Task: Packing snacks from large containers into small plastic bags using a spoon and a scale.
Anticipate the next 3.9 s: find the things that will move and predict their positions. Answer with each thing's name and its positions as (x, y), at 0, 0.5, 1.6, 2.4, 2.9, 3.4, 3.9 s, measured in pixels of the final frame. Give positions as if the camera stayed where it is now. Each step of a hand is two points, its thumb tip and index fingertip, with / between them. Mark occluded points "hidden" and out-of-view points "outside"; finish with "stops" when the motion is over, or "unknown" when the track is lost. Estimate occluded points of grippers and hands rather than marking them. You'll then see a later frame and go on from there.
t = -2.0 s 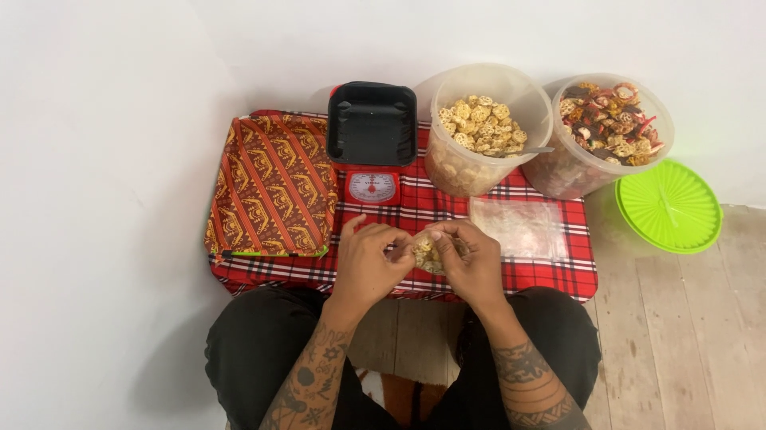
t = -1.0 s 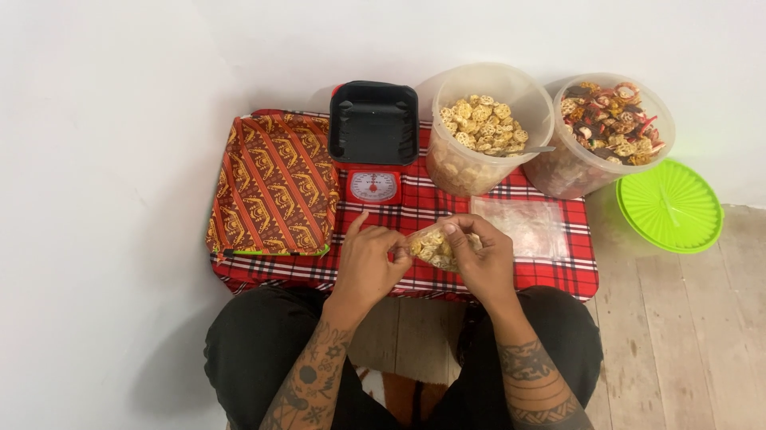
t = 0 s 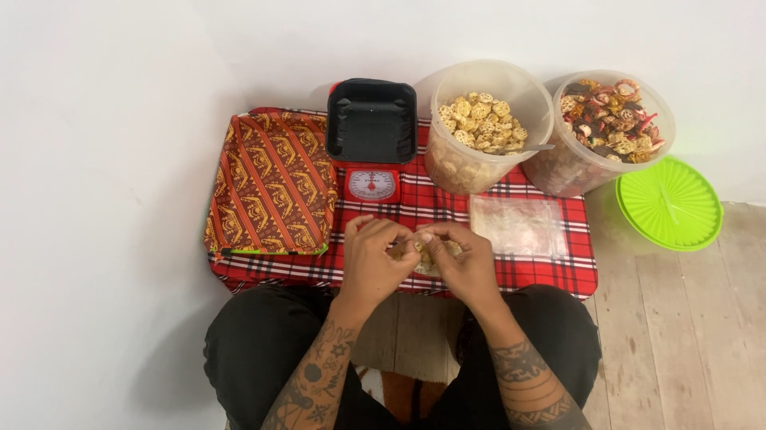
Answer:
right hand: (420, 235)/(418, 231) (416, 244)/(411, 237) (428, 234)/(427, 232) (439, 230)/(435, 228) (448, 228)/(444, 224) (422, 242)/(417, 239) (425, 246)/(418, 242)

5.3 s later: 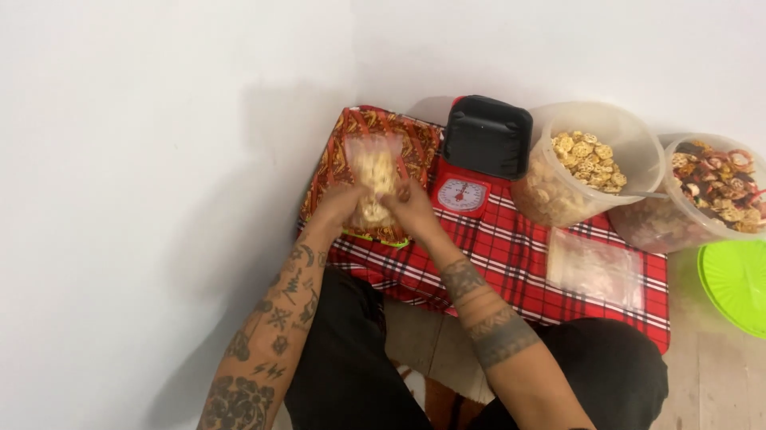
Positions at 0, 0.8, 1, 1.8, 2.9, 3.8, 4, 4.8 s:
snack-filled plastic bag: (375, 179) (369, 143) (374, 131) (416, 154) stops
clear zip bag: hidden hidden hidden hidden (586, 260) (570, 269) (544, 255) (516, 259)
stack of empty plastic bags: (595, 269) (595, 269) (595, 269) (595, 269) (593, 271) (617, 277) (588, 272) (610, 277)
left hand: (372, 194)/(361, 197) (388, 189)/(378, 171) (384, 184)/(376, 164) (425, 261)/(406, 259) (557, 272)/(544, 256) (545, 245)/(539, 244) (520, 235)/(522, 231) (518, 287)/(510, 217)
right hand: (376, 198)/(391, 189) (396, 165)/(398, 160) (396, 161)/(397, 153) (488, 252)/(490, 274) (630, 277)/(634, 281) (616, 265)/(626, 256) (594, 266)/(606, 271) (548, 247)/(545, 240)

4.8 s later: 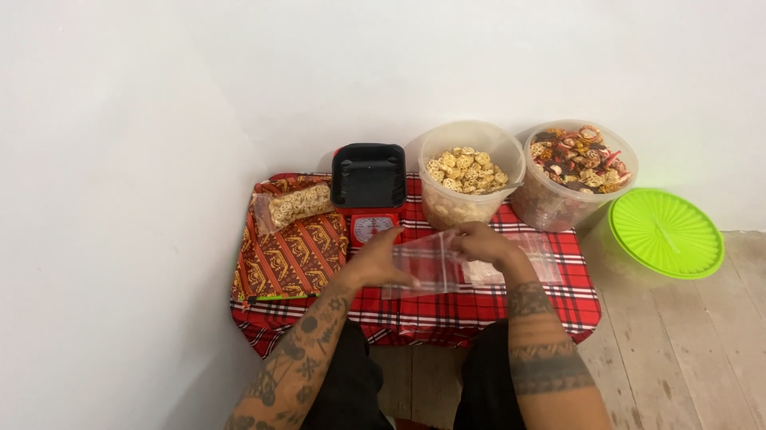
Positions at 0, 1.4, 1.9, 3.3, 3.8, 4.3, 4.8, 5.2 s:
clear zip bag: (421, 265) (406, 239) (408, 244) (397, 214) (401, 225) (386, 226) (402, 230) (394, 240)
metal spoon: (497, 189) (497, 189) (497, 189) (497, 189) (497, 189) (501, 183) (524, 164) (463, 197)
left hand: (418, 290)/(403, 230) (439, 244)/(419, 197) (432, 227)/(414, 203) (430, 219)/(364, 178) (428, 224)/(374, 181) (378, 200)/(362, 178) (423, 244)/(392, 185) (413, 247)/(393, 197)
right hand: (449, 245)/(448, 240) (436, 203)/(431, 193) (431, 207)/(422, 198) (428, 220)/(428, 207) (424, 229)/(419, 215) (518, 182)/(532, 170) (543, 167)/(536, 160) (501, 181)/(493, 176)

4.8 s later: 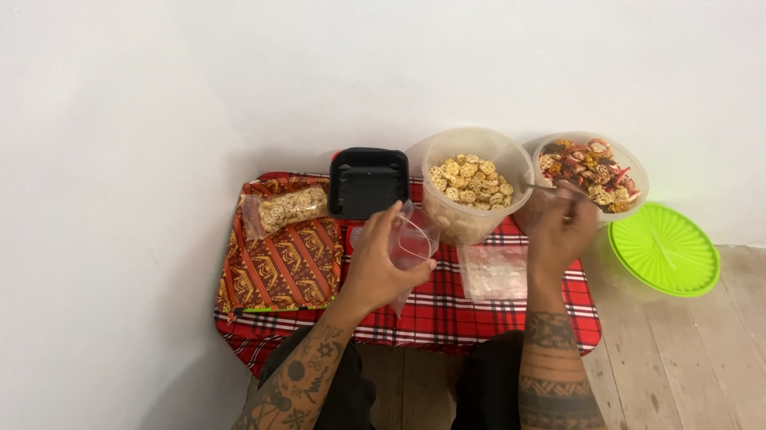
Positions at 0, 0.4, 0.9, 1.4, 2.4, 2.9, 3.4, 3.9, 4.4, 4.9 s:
clear zip bag: (409, 253) (400, 261) (405, 261) (416, 260) (437, 243) (436, 223) (428, 226) (425, 230) (419, 243) (404, 266)
metal spoon: (541, 188) (474, 218) (435, 240) (440, 234) (458, 226) (465, 216) (457, 221) (456, 225) (435, 238) (429, 245)
left hand: (432, 269)/(401, 204) (421, 271)/(400, 215) (421, 275)/(418, 217) (438, 305)/(410, 204) (424, 300)/(399, 214) (395, 237)/(365, 214) (372, 228)/(369, 232) (358, 227)/(359, 229) (431, 284)/(383, 200) (437, 312)/(408, 215)
right hand: (562, 193)/(555, 184) (516, 204)/(508, 198) (442, 235)/(446, 222) (461, 224)/(464, 210) (492, 214)/(496, 205) (504, 208)/(511, 199) (494, 212)/(501, 202) (492, 213)/(499, 204) (470, 220)/(475, 208) (436, 240)/(434, 226)

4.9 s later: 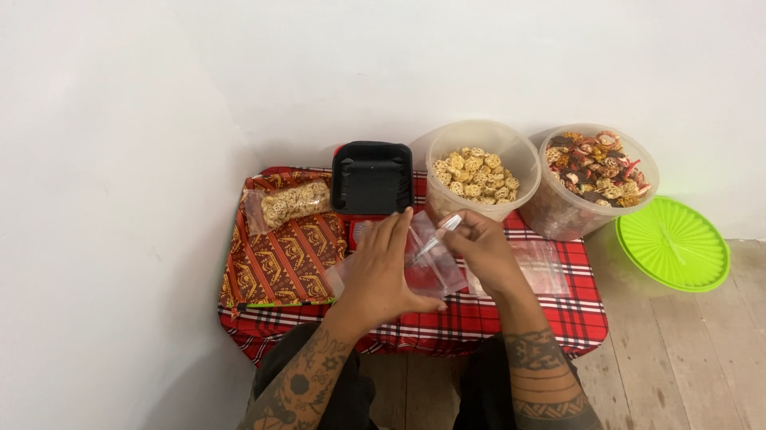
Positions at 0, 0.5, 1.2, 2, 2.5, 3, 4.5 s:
clear zip bag: (407, 263) (399, 254) (401, 270) (400, 271) (388, 270) (412, 268) (406, 273)
metal spoon: (432, 241) (436, 233) (432, 239) (431, 244) (506, 173) (489, 187) (485, 190)
left hand: (440, 309)/(411, 211) (413, 273)/(400, 210) (412, 259)/(423, 242) (418, 275)/(408, 230) (409, 269)/(397, 228) (429, 258)/(427, 231) (439, 271)/(428, 238)
right hand: (439, 237)/(438, 223) (478, 207)/(467, 207) (465, 215)/(457, 209) (463, 209)/(451, 212) (544, 157)/(535, 164) (499, 177)/(497, 182) (502, 186)/(503, 182)

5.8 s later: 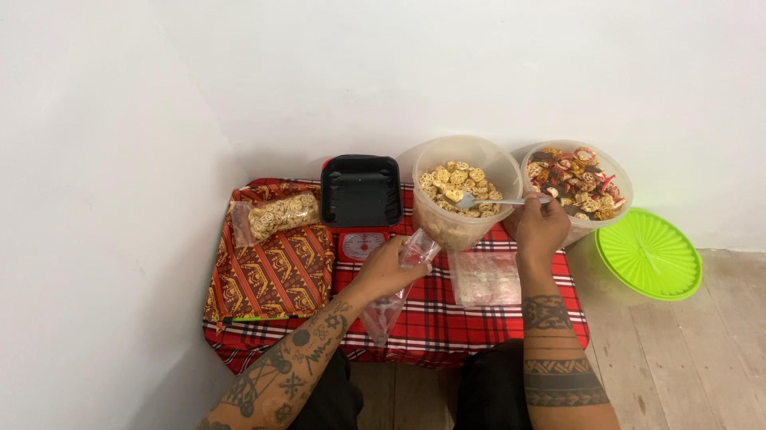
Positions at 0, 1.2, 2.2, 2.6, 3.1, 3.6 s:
clear zip bag: (396, 283) (402, 274) (405, 273) (402, 277) (408, 278) (412, 279)
metal spoon: (499, 202) (435, 239) (474, 203) (485, 200) (477, 203) (477, 205)
left hand: (432, 271)/(416, 247) (430, 276)/(417, 246) (424, 285)/(414, 246) (427, 279)/(420, 251) (421, 264)/(430, 254) (429, 274)/(428, 254)
right hand: (532, 200)/(528, 195) (443, 232)/(436, 227) (525, 187)/(518, 186) (513, 186)/(507, 187) (488, 194)/(482, 198) (481, 200)/(476, 198)

